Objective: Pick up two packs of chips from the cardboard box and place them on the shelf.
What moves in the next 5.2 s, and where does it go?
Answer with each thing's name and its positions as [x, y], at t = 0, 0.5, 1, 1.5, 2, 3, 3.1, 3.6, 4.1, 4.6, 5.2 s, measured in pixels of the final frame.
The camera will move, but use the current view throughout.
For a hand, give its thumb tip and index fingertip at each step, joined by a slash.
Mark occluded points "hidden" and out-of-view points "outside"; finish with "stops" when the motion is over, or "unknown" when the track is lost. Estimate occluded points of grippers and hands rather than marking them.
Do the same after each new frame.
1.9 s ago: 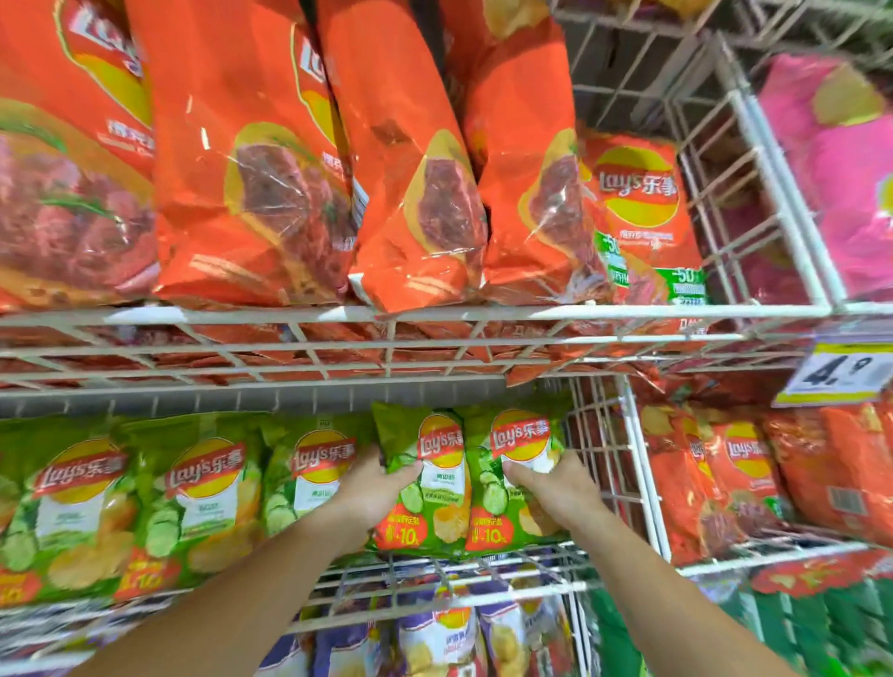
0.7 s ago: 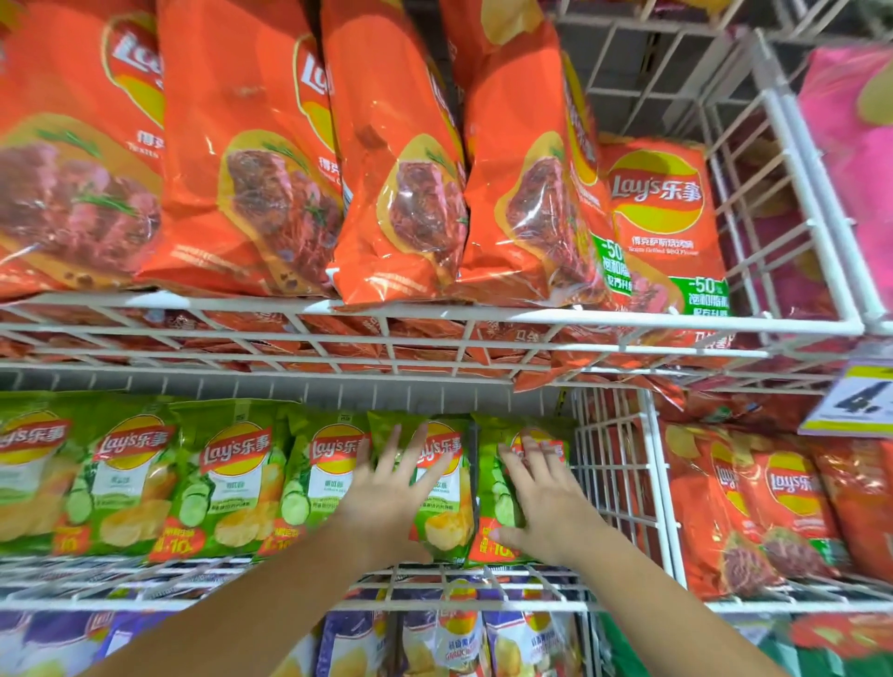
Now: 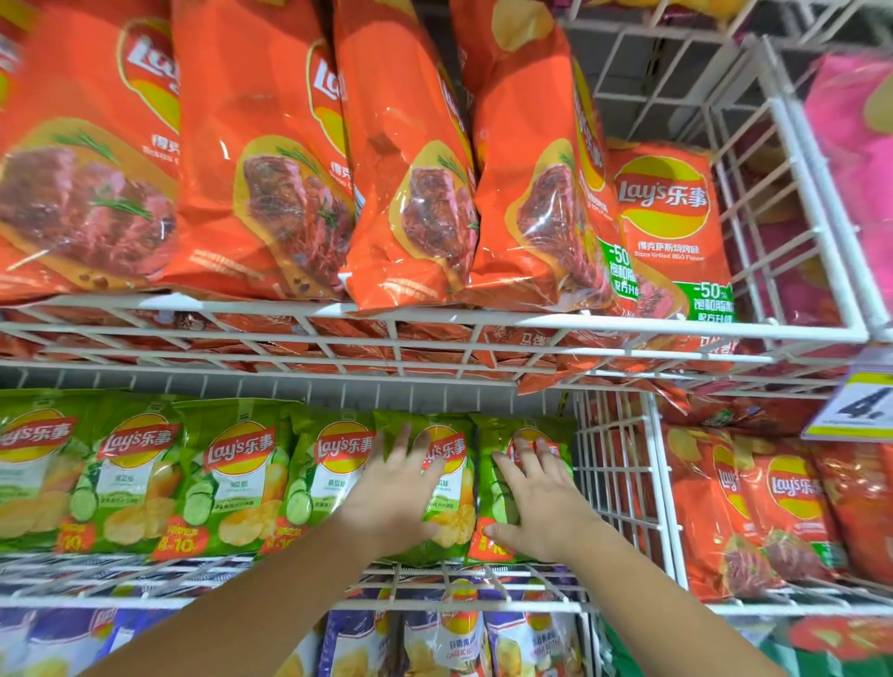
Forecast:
left hand: [446, 521]/[446, 444] [430, 534]/[425, 454] [420, 625]/[407, 507] outside unknown
right hand: [482, 520]/[496, 444] [490, 522]/[499, 455] [489, 599]/[506, 495] outside unknown

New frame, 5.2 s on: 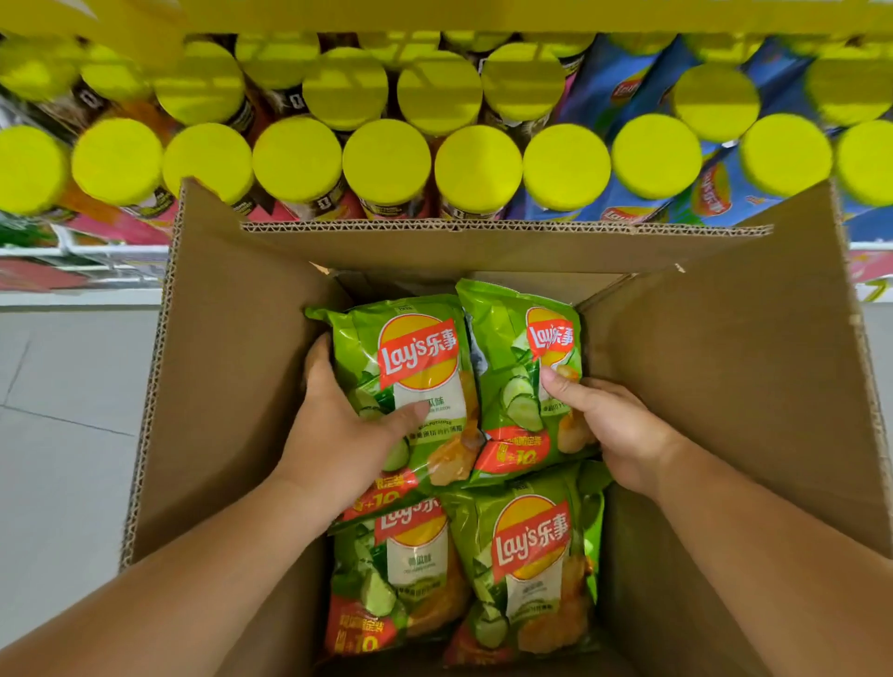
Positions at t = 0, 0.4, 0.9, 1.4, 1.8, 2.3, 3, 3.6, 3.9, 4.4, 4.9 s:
green Lay's cucumber chip bag: [402, 402] [381, 386] [145, 310] hidden hidden hidden hidden hidden hidden hidden hidden
green Lay's cucumber chip bag: [525, 377] [530, 372] [736, 307] hidden hidden hidden hidden hidden hidden hidden hidden
left hand: [428, 406]/[358, 333] [399, 405]/[336, 313] unknown
right hand: [539, 371]/[533, 393] [550, 384]/[550, 384] outside/[812, 349] unknown

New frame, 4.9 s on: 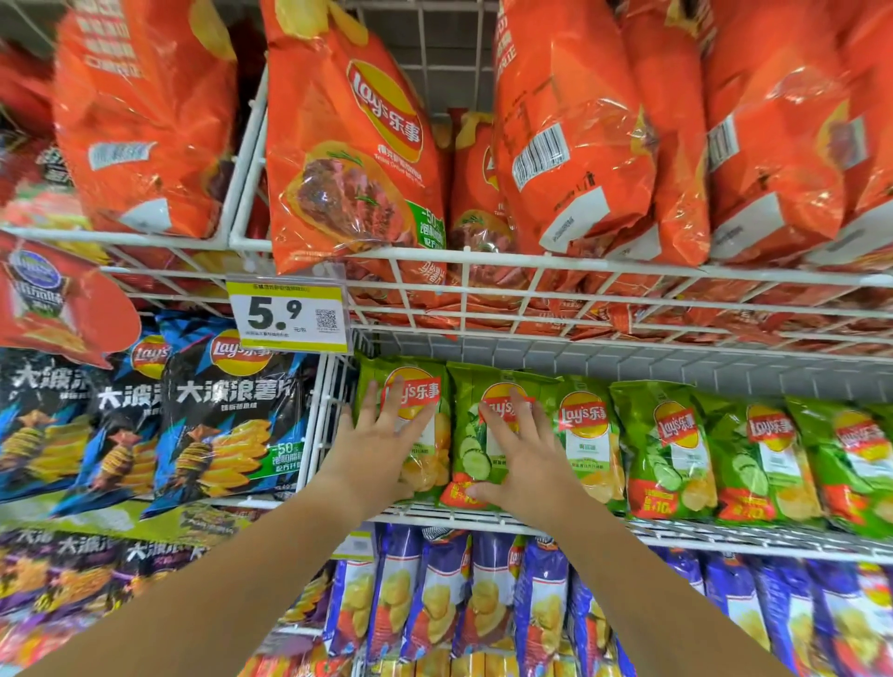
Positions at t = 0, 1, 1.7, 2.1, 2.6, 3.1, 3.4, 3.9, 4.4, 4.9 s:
left hand: [420, 481]/[434, 393] [431, 478]/[431, 400] [514, 667]/[482, 543] outside outside outside outside outside outside outside
right hand: [462, 486]/[482, 397] [487, 469]/[510, 405] [605, 644]/[602, 547] outside outside outside outside outside outside outside

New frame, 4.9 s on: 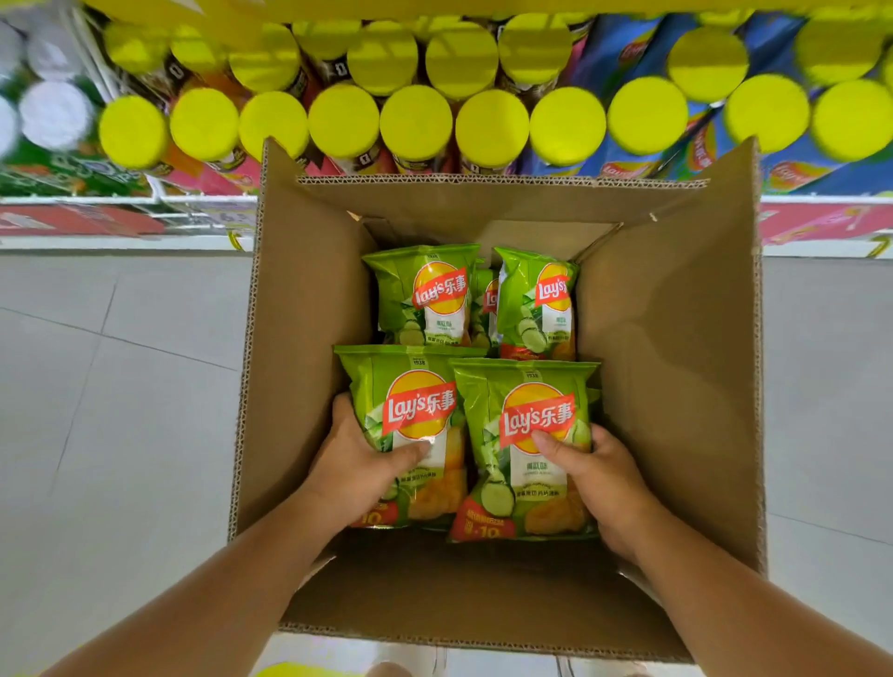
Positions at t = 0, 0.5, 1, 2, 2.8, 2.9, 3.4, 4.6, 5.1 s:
green Lay's cucumber chip bag: [407, 436] [312, 384] hidden hidden hidden hidden hidden hidden hidden
green Lay's cucumber chip bag: [525, 448] [616, 389] hidden hidden hidden hidden hidden hidden hidden
left hand: [428, 450]/[377, 395] [355, 416]/[242, 302] unknown
right hand: [531, 440]/[539, 429] [617, 378]/[632, 354] unknown

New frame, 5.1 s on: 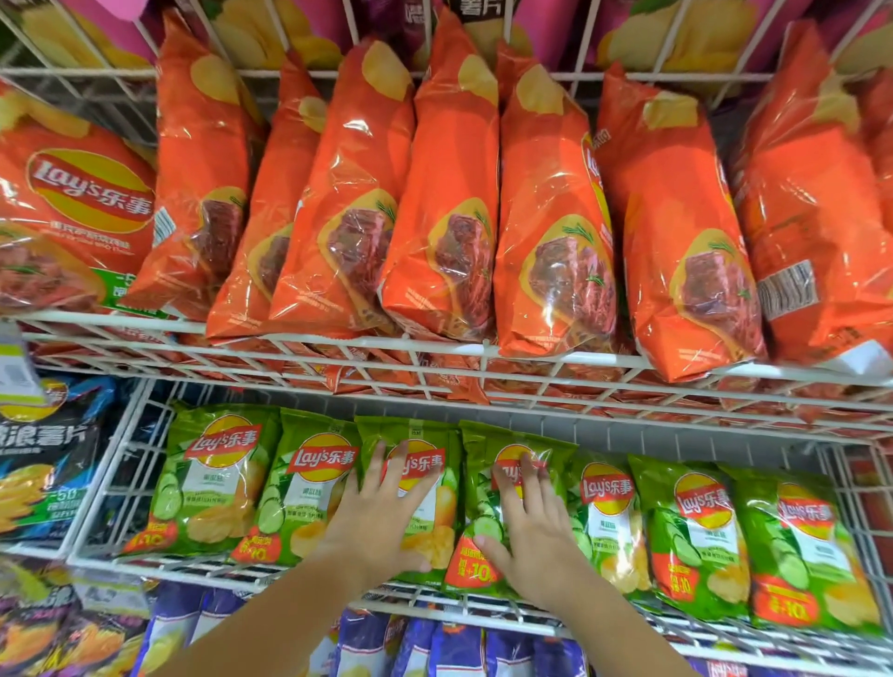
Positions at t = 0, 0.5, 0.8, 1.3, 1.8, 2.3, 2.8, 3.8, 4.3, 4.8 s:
left hand: [435, 557]/[441, 455] [437, 552]/[436, 459] [447, 557]/[437, 470] [468, 658]/[440, 539] outside/[392, 653] outside outside outside outside outside
right hand: [477, 528]/[499, 460] [479, 528]/[496, 465] [501, 540]/[506, 479] [521, 605]/[519, 512] outside/[534, 645] outside outside outside outside outside

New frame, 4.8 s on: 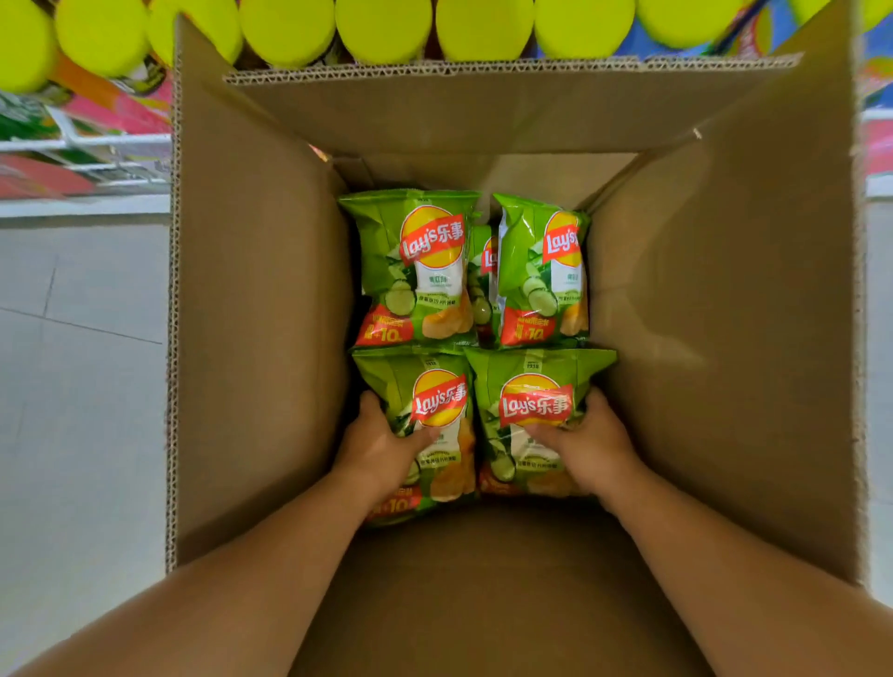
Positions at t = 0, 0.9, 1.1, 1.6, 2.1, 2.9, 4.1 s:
green Lay's cucumber chip bag: [420, 433] [141, 563] hidden hidden hidden hidden hidden
green Lay's cucumber chip bag: [536, 422] [739, 505] hidden hidden hidden hidden hidden
left hand: [438, 427]/[391, 393] [174, 580]/[68, 389] unknown
right hand: [527, 430]/[558, 392] [761, 519]/[818, 360] unknown

